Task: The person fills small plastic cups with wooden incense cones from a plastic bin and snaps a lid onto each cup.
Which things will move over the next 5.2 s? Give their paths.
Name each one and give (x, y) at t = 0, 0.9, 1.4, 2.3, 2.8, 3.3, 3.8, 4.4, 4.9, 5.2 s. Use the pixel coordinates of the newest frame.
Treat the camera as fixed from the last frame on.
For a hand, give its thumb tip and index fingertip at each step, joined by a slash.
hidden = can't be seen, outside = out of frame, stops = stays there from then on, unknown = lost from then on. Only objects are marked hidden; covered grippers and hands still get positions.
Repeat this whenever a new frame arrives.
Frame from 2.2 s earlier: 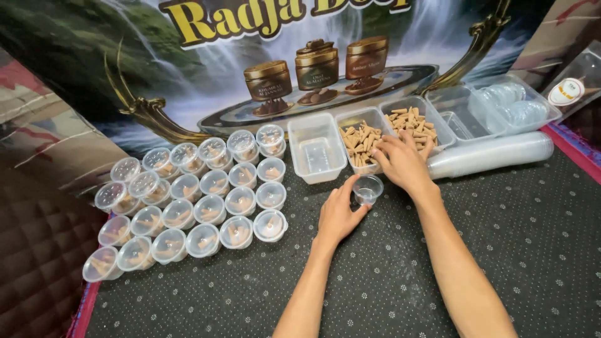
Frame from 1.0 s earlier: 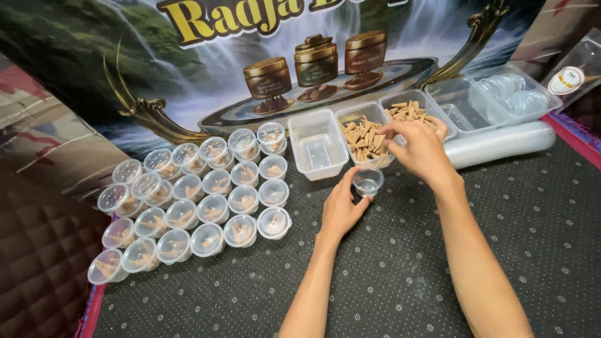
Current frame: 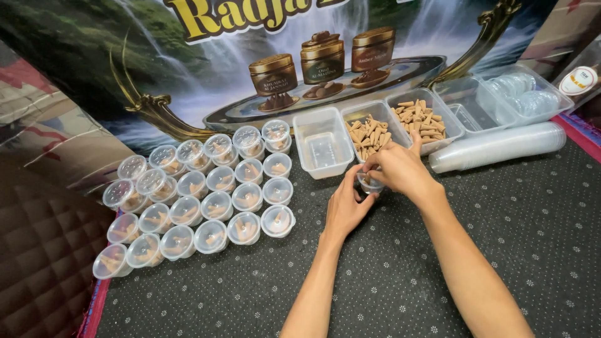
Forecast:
tan incense cone: hidden hidden hidden (387, 148) (371, 177) (372, 179) (375, 184) hidden hidden hidden
tan incense cone: hidden hidden hidden hidden hidden hidden hidden hidden (375, 152) (387, 144)
right hand: (371, 175)/(369, 174) (368, 149)/(372, 160) (368, 152)/(372, 166) (392, 155)/(383, 142) (376, 182)/(376, 181) (376, 182)/(376, 180) (375, 150)/(377, 154) (365, 153)/(377, 173) (361, 151)/(371, 166) (389, 140)/(386, 138)

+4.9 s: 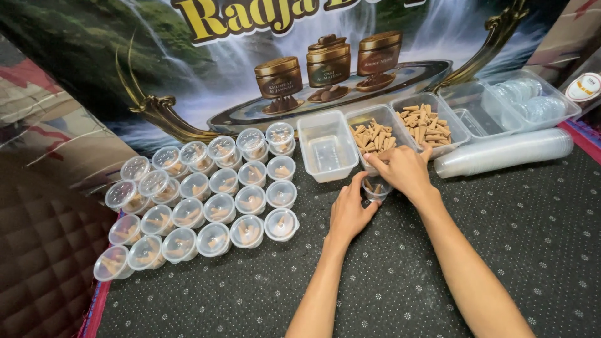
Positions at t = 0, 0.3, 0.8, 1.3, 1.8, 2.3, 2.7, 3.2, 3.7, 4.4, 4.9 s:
small clear plastic cup: (377, 187) (378, 186) (378, 187) (378, 184) (383, 184) (490, 184) (534, 182) (530, 181) (528, 181) (420, 194) (374, 190)
round clear plastic lid: hidden hidden hidden hidden hidden hidden hidden hidden hidden (436, 168) (388, 200)
tan incense cone: (379, 156) (392, 148) (385, 163) (381, 178) (386, 179) (490, 180) hidden hidden hidden hidden hidden
left hand: (379, 203)/(367, 173) (379, 204)/(366, 174) (380, 203)/(367, 172) (381, 201)/(367, 171) (386, 201)/(372, 171) (491, 201)/(480, 165) (530, 202)/(521, 167) (530, 201)/(520, 166) (530, 200)/(519, 165) (420, 213)/(410, 181) (375, 210)/(361, 178)
right hand: (366, 155)/(375, 171) (394, 144)/(391, 142) (388, 171)/(384, 159) (386, 177)/(385, 177) (391, 177)/(391, 176) (496, 175)/(489, 171) (554, 163)/(550, 156) (527, 107)/(526, 101) (528, 105)/(521, 101) (454, 156)/(451, 150) (397, 188)/(395, 181)

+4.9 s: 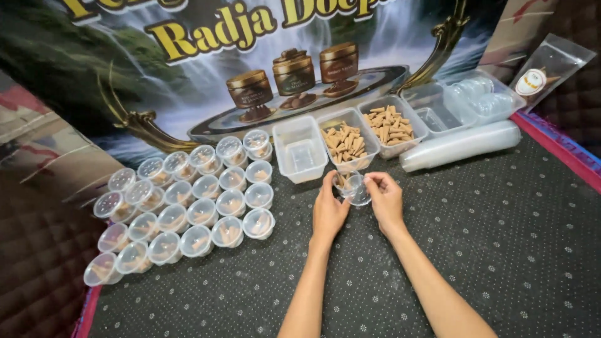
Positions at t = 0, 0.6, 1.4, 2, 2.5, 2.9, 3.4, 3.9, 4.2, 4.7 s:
left hand: (349, 200)/(335, 172) (343, 189)/(343, 185) (350, 193)/(348, 184) (347, 190)/(347, 186) (349, 192)/(346, 184) (347, 191)/(348, 186) (351, 194)/(348, 184) (348, 191)/(347, 186) (349, 192)/(350, 186) (346, 190)/(346, 186)
right hand: (367, 179)/(366, 173) (357, 183)/(353, 177) (354, 185)/(351, 178) (355, 186)/(350, 179) (354, 185)/(355, 178) (355, 187)/(349, 176) (350, 187)/(351, 180) (355, 187)/(348, 181) (350, 189)/(350, 182) (357, 184)/(352, 175)

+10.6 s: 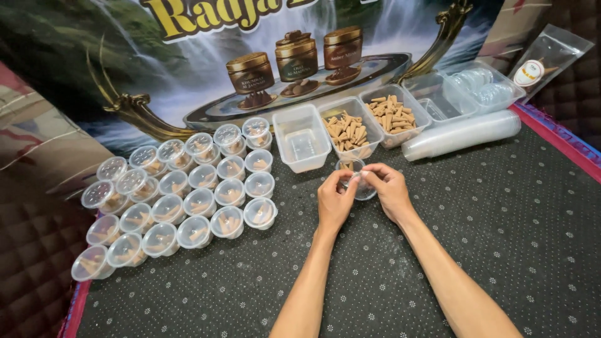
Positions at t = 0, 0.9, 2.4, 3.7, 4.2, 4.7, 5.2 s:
round clear plastic lid: (362, 186) (363, 188) (363, 188) (366, 190) (361, 187) (380, 168) (371, 166)
left hand: (357, 179)/(354, 174) (358, 184)/(355, 180) (359, 179)/(359, 174) (359, 181)/(358, 176) (358, 178)/(358, 173) (362, 186)/(343, 177) (364, 190)/(346, 165)
right hand: (361, 173)/(360, 166) (364, 177)/(363, 168) (359, 179)/(356, 171) (363, 177)/(360, 169) (357, 176)/(355, 169) (389, 158)/(388, 152) (377, 160)/(373, 148)

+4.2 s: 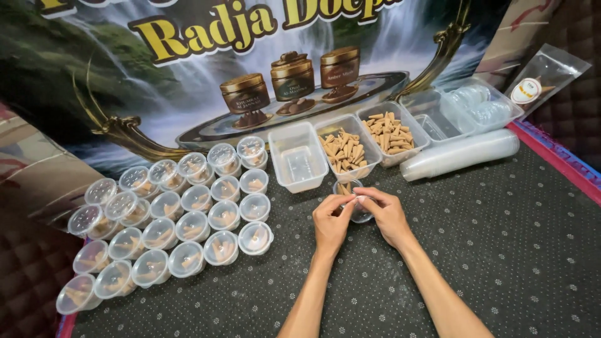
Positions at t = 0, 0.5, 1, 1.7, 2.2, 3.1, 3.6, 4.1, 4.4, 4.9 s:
small clear plastic cup: (347, 189) (345, 191) (352, 196) (339, 197) (346, 191) (346, 200) (344, 200) (345, 204) (346, 206) (343, 202)
round clear plastic lid: (360, 208) (378, 188) (369, 187) (347, 192) (348, 187) (347, 197) (345, 197) (346, 202) (347, 205) (343, 200)
left hand: (356, 200)/(356, 195) (360, 207)/(341, 197) (362, 212)/(344, 186) (352, 204)/(332, 186) (356, 203)/(331, 181) (346, 199)/(339, 182) (337, 196)/(333, 183) (338, 196)/(343, 186) (347, 206)/(345, 187) (338, 195)/(336, 187)
right hand: (355, 197)/(353, 190) (387, 178)/(386, 171) (375, 181)/(371, 168) (348, 201)/(341, 186) (359, 191)/(363, 186) (343, 209)/(349, 179) (345, 208)/(347, 183) (343, 217)/(346, 185) (341, 223)/(344, 188) (343, 214)/(351, 192)

